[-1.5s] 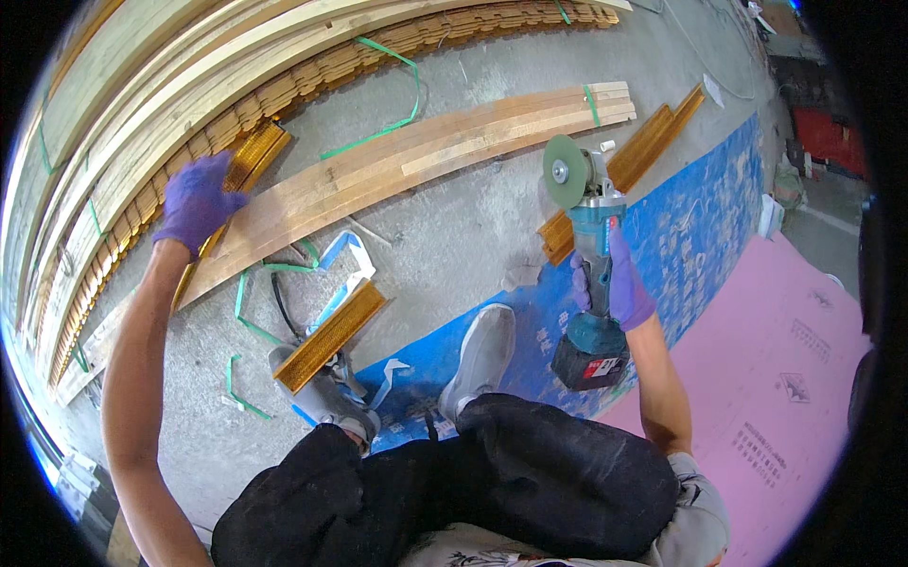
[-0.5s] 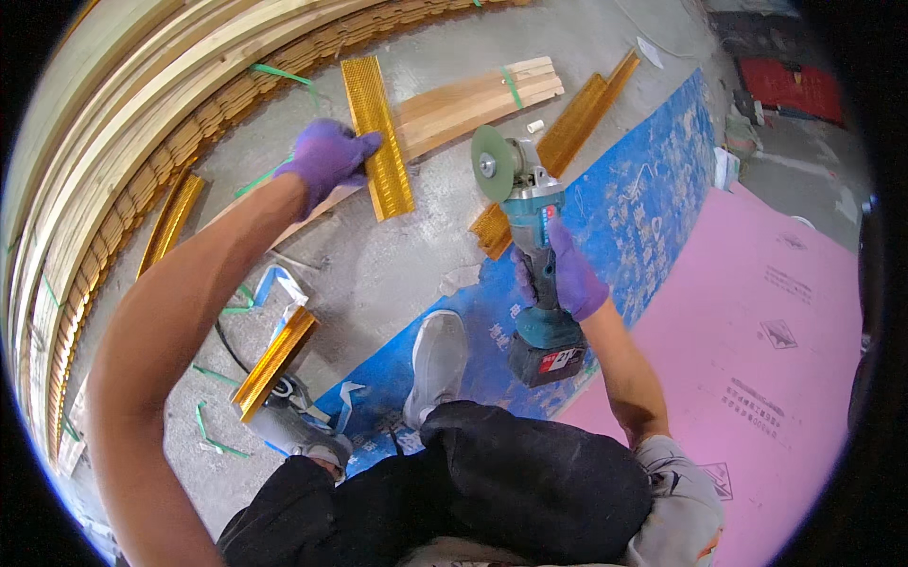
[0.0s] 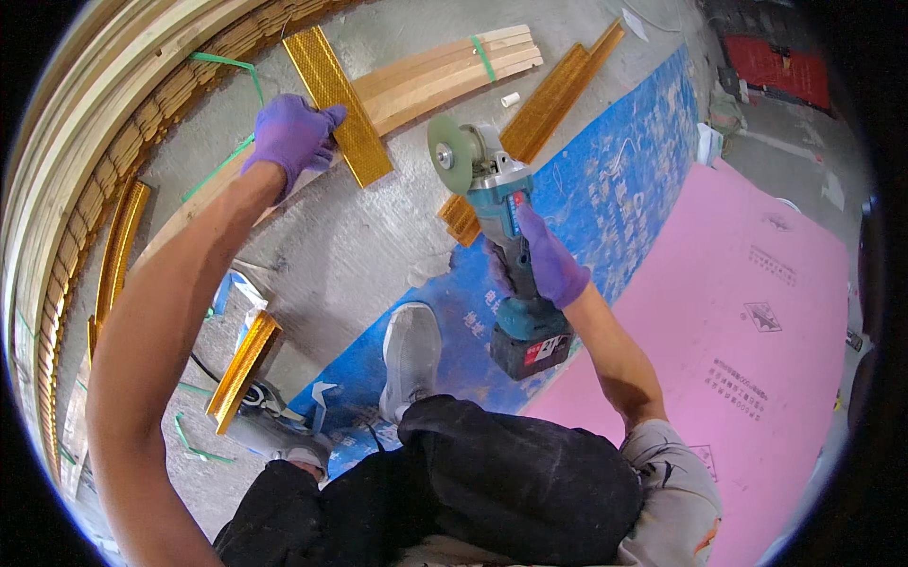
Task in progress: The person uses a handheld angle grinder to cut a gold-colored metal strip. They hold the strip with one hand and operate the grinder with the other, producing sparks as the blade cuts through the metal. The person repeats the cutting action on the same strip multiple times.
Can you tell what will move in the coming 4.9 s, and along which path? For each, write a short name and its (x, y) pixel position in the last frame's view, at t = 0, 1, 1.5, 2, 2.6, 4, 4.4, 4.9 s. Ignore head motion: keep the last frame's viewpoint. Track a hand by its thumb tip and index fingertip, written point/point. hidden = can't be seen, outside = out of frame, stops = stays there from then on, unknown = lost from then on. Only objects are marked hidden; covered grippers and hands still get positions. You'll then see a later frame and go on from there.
right hand: (522, 199)/(490, 244) (499, 193)/(493, 244) (498, 194)/(490, 242) (497, 196)/(488, 240) (496, 199)/(487, 242) (495, 199)/(484, 236) (496, 190)/(482, 233) (489, 184)/(475, 223)

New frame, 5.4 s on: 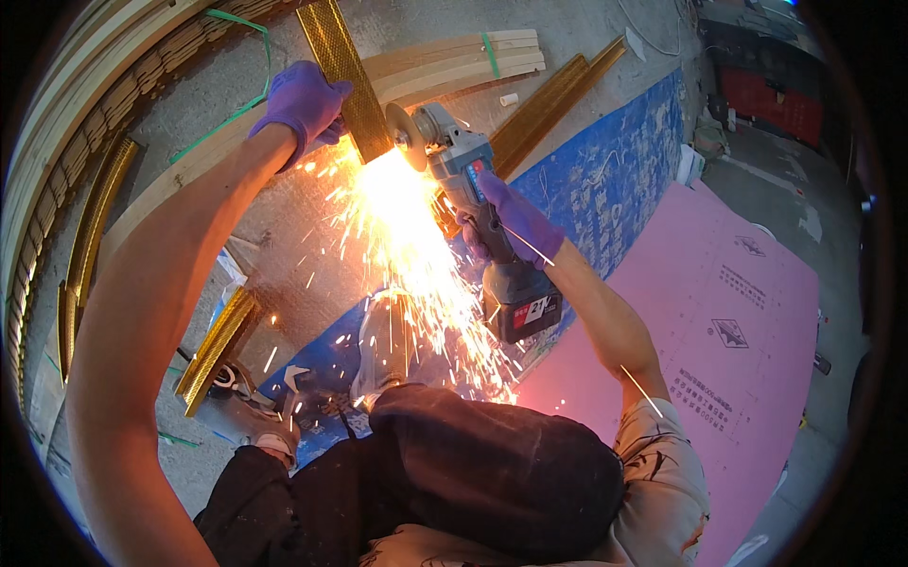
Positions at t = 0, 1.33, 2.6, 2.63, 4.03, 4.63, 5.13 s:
teal cordless angle grinder: (481, 213) (481, 243) (474, 240) (473, 240) (465, 221) stops
right hand: (479, 172)/(458, 211) (480, 200)/(465, 243) (467, 200)/(458, 241) (468, 200)/(458, 240) (464, 183)/(450, 227) (462, 175)/(452, 221) (460, 176)/(451, 219)

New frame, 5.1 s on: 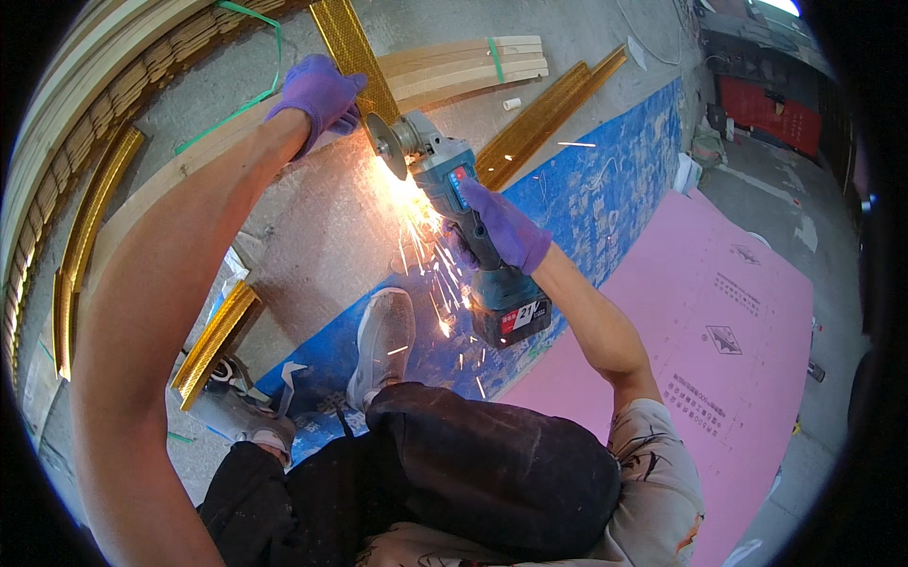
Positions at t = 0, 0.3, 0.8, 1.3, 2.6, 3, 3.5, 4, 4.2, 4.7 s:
teal cordless angle grinder: (464, 218) (467, 231) (512, 238) (505, 237) (490, 240) stops
short gold metal strip: (357, 68) (357, 71) (356, 74) (356, 88) stops
left hand: (366, 73)/(353, 97) (365, 78)/(352, 96) (363, 81)/(377, 72) (373, 71)/(329, 52) (364, 73)/(332, 108) (366, 72)/(333, 109) stops
right hand: (465, 178)/(453, 220) (464, 193)/(454, 236) (533, 200)/(496, 237) (526, 198)/(487, 238) (492, 201)/(476, 243) stops

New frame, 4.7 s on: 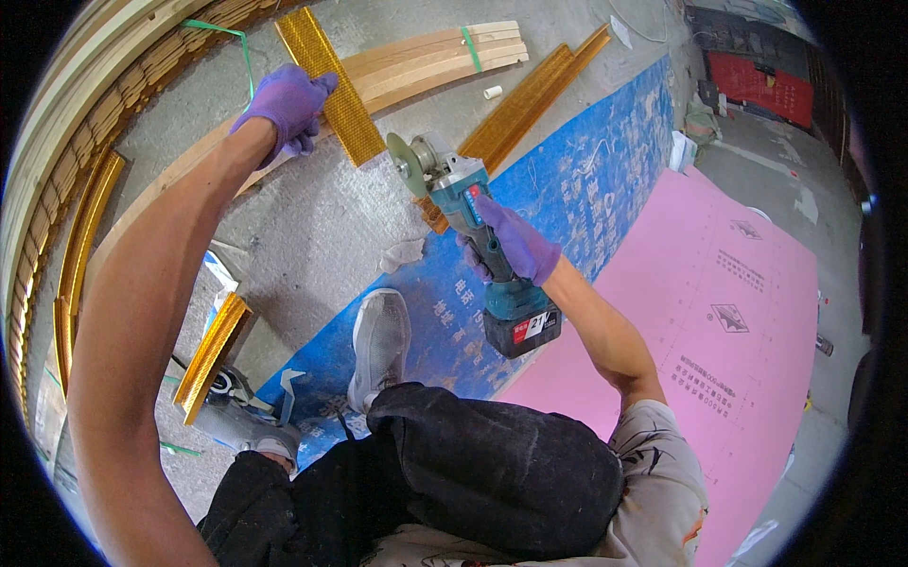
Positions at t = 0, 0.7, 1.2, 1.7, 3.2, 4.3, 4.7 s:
teal cordless angle grinder: (478, 234) (478, 233) (477, 229) (475, 220) (468, 200) (465, 203) (477, 227)
right hand: (477, 195)/(465, 238) (477, 191)/(462, 232) (476, 185)/(465, 232) (473, 178)/(463, 225) (467, 165)/(450, 199) (464, 164)/(447, 202) (475, 187)/(463, 229)

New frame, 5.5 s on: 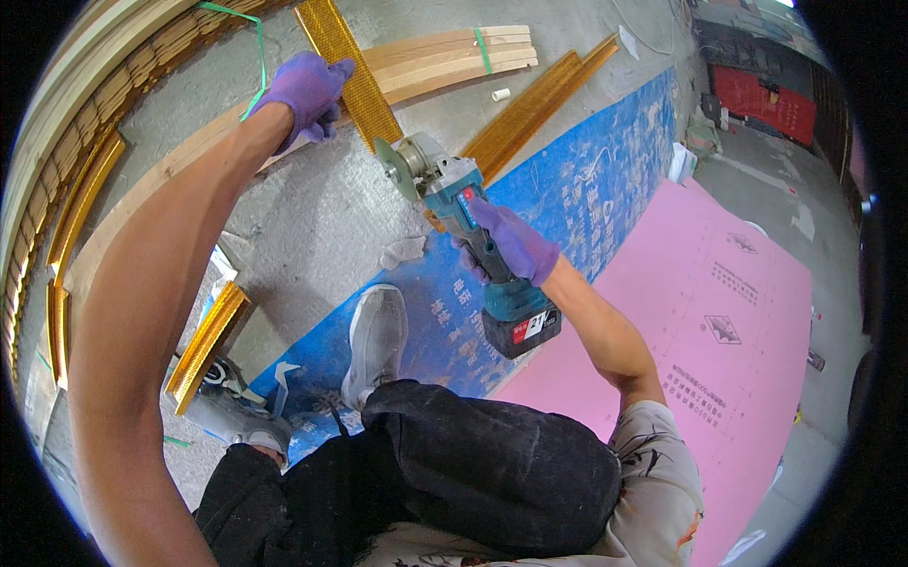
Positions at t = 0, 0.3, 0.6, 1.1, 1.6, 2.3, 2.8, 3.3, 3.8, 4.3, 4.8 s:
teal cordless angle grinder: (471, 235) (468, 235) (468, 237) (470, 235) (469, 234) (464, 226) (462, 221) (462, 218) (460, 215) (456, 211) (454, 209)
right hand: (469, 201)/(461, 242) (467, 196)/(456, 240) (466, 198)/(456, 239) (469, 197)/(458, 240) (468, 194)/(460, 241) (467, 184)/(456, 229) (462, 181)/(450, 221) (465, 174)/(449, 219) (461, 175)/(447, 215) (459, 167)/(442, 204) (456, 170)/(443, 215)

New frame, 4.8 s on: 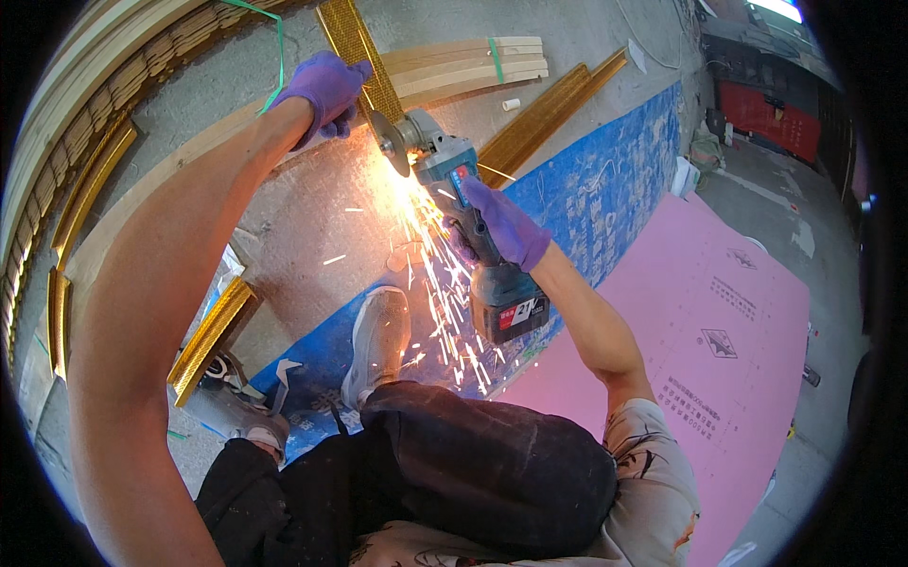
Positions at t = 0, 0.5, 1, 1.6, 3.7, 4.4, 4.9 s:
teal cordless angle grinder: (464, 215) (480, 230) (524, 246) (505, 248) (502, 232) (498, 222) (497, 214)
short gold metal strip: (363, 69) (364, 75) (360, 78) (188, 333) (192, 321) stops
short gold metal strip: (92, 186) (92, 186) (92, 186) (92, 186) (357, 55) stops
left hand: (375, 59)/(351, 101) (374, 64)/(348, 105) (357, 122)/(394, 94) (211, 290)/(190, 258) (354, 34)/(330, 56) (363, 42)/(349, 57) (360, 43)/(348, 56)
right hand: (468, 178)/(452, 221) (490, 189)/(461, 232) (547, 223)/(499, 247) (538, 221)/(486, 256) (528, 201)/(480, 236) (499, 180)/(481, 230) (496, 173)/(482, 221)

